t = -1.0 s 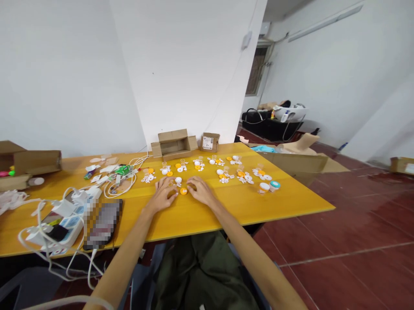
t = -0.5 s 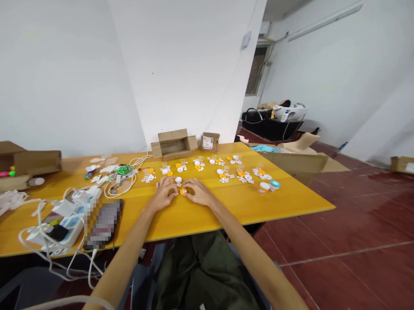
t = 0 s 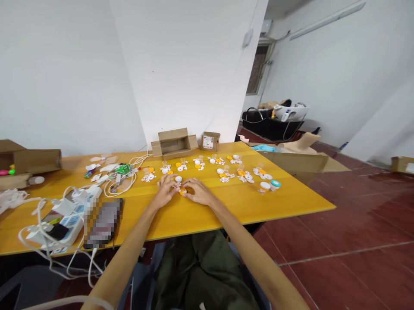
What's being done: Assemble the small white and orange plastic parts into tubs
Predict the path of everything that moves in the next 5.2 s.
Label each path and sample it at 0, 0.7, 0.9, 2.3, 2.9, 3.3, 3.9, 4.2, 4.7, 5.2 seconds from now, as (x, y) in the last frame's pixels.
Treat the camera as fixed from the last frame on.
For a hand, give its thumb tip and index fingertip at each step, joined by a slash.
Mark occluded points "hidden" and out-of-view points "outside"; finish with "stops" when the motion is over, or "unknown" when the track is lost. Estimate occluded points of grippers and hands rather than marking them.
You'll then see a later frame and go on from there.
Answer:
left hand: (178, 188)/(178, 191) (180, 189)/(181, 192) (179, 189)/(181, 193) (180, 192)/(182, 193) (175, 191)/(180, 190) (171, 193)/(175, 190) (173, 189)/(175, 192) (173, 189)/(176, 191) (172, 187)/(176, 190) (171, 186)/(176, 188)
right hand: (181, 195)/(181, 192) (181, 196)/(181, 192) (181, 196)/(181, 193) (180, 196)/(181, 193) (181, 196)/(181, 192) (181, 196)/(181, 192) (196, 180)/(192, 180) (196, 183)/(193, 184) (194, 180)/(190, 182) (189, 186)/(184, 187)

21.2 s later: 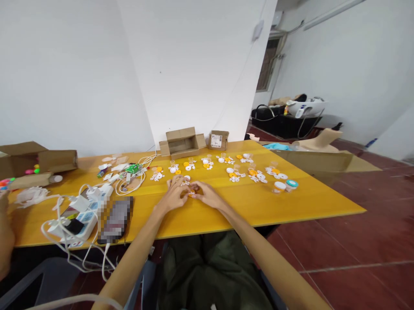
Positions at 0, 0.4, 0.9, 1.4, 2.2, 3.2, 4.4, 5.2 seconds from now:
right hand: (189, 197)/(186, 189) (189, 196)/(186, 188) (189, 196)/(187, 187) (196, 187)/(191, 181) (199, 186)/(196, 185) (188, 195)/(188, 192) stops

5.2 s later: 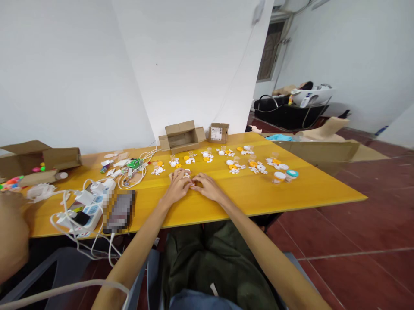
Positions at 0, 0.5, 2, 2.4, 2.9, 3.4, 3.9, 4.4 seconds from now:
left hand: (189, 184)/(192, 185) (190, 183)/(192, 186) (191, 188)/(192, 184) (191, 187)/(192, 184) (190, 187)/(191, 183) (181, 183)/(185, 171) (189, 186)/(188, 180) (192, 187)/(191, 185)
right hand: (190, 188)/(189, 185) (190, 188)/(189, 185) (200, 179)/(197, 177) (200, 179)/(197, 177) (200, 179)/(197, 178) (193, 179)/(190, 179) (189, 173)/(183, 174) (190, 168)/(191, 172)

